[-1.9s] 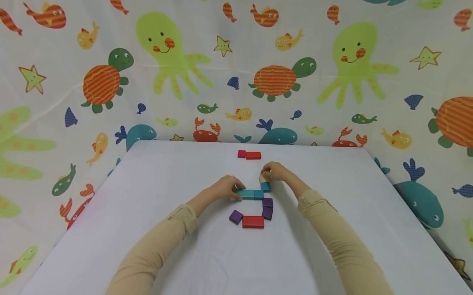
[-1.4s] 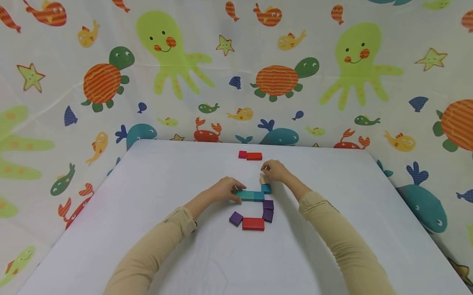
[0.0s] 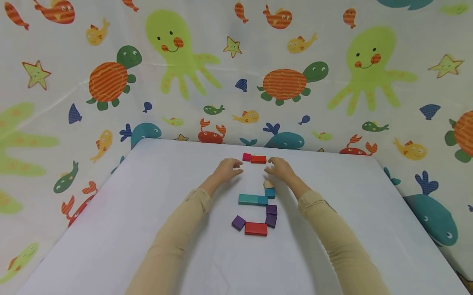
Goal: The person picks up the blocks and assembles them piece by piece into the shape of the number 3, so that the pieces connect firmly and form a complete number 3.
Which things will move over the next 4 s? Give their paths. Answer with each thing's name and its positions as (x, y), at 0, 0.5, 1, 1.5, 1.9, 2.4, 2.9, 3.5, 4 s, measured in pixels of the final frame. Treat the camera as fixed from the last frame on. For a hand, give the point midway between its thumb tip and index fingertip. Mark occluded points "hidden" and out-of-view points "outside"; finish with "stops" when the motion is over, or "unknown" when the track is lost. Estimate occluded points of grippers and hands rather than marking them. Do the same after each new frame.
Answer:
small pink cube: (246, 157) (246, 157) (246, 157) (248, 158) (249, 158) (245, 162) (242, 168) (237, 166) (234, 165)
left hand: (239, 167) (238, 157) (244, 158) (247, 157) (245, 159) (240, 163) (236, 169) (235, 167) (233, 166)

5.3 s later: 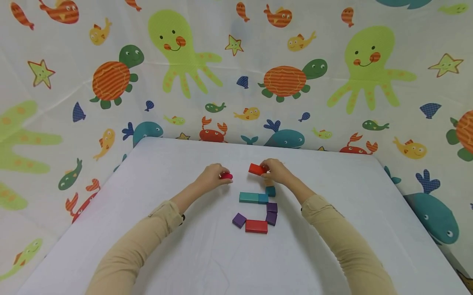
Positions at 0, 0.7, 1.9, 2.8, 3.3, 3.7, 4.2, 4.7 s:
small pink cube: (228, 176) (229, 177) (236, 176) (242, 176) stops
left hand: (227, 179) (228, 180) (235, 179) (240, 177) stops

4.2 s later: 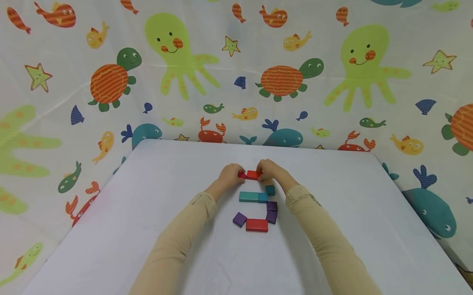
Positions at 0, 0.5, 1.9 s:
left hand: (241, 177) (240, 177) (223, 153)
right hand: (254, 176) (253, 177) (272, 155)

